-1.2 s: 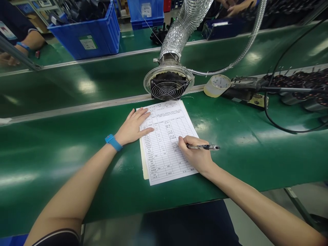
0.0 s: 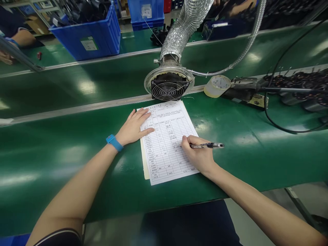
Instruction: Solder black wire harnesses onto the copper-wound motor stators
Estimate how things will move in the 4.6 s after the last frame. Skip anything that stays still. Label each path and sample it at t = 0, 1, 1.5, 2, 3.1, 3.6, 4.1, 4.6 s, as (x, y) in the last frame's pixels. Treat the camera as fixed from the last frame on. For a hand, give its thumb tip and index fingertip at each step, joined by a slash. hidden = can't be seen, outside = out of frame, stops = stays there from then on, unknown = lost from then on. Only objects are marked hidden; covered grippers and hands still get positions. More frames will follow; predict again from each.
black and clear ballpoint pen: (204, 146) hidden hidden hidden (187, 116) stops

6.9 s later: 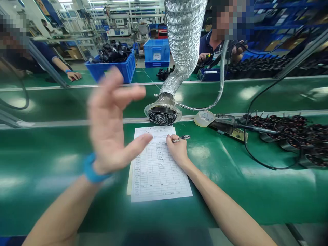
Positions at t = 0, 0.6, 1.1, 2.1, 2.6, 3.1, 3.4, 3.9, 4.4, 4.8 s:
black and clear ballpoint pen: (179, 139) (178, 143) (176, 144) stops

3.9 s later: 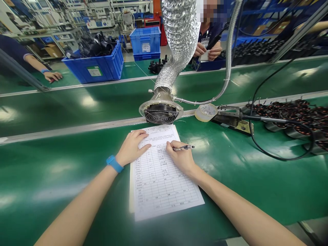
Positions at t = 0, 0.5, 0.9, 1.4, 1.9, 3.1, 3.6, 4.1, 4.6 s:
black and clear ballpoint pen: (181, 148) (181, 147) (182, 147) (188, 152) (183, 154) (184, 154) (184, 154) (185, 157) (184, 158)
right hand: (168, 143)/(178, 152) (169, 143)/(178, 152) (170, 142)/(179, 152) (171, 147)/(180, 158) (169, 147)/(178, 158) (170, 148)/(180, 158) (171, 147)/(181, 157) (170, 150)/(180, 160) (170, 151)/(181, 160)

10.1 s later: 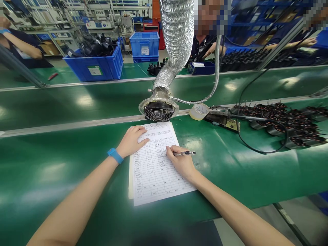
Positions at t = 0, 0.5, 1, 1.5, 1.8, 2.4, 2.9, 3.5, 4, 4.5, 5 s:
black and clear ballpoint pen: (182, 154) (183, 153) (183, 154) (183, 153) (187, 153) (189, 159) (182, 158) (183, 158) (183, 158) (184, 158) (188, 160)
right hand: (168, 148)/(178, 156) (169, 147)/(179, 157) (169, 148)/(180, 156) (170, 147)/(180, 156) (172, 147)/(181, 157) (172, 151)/(178, 162) (170, 152)/(180, 161) (171, 152)/(181, 162) (171, 152)/(182, 162) (172, 152)/(181, 161) (173, 153)/(183, 164)

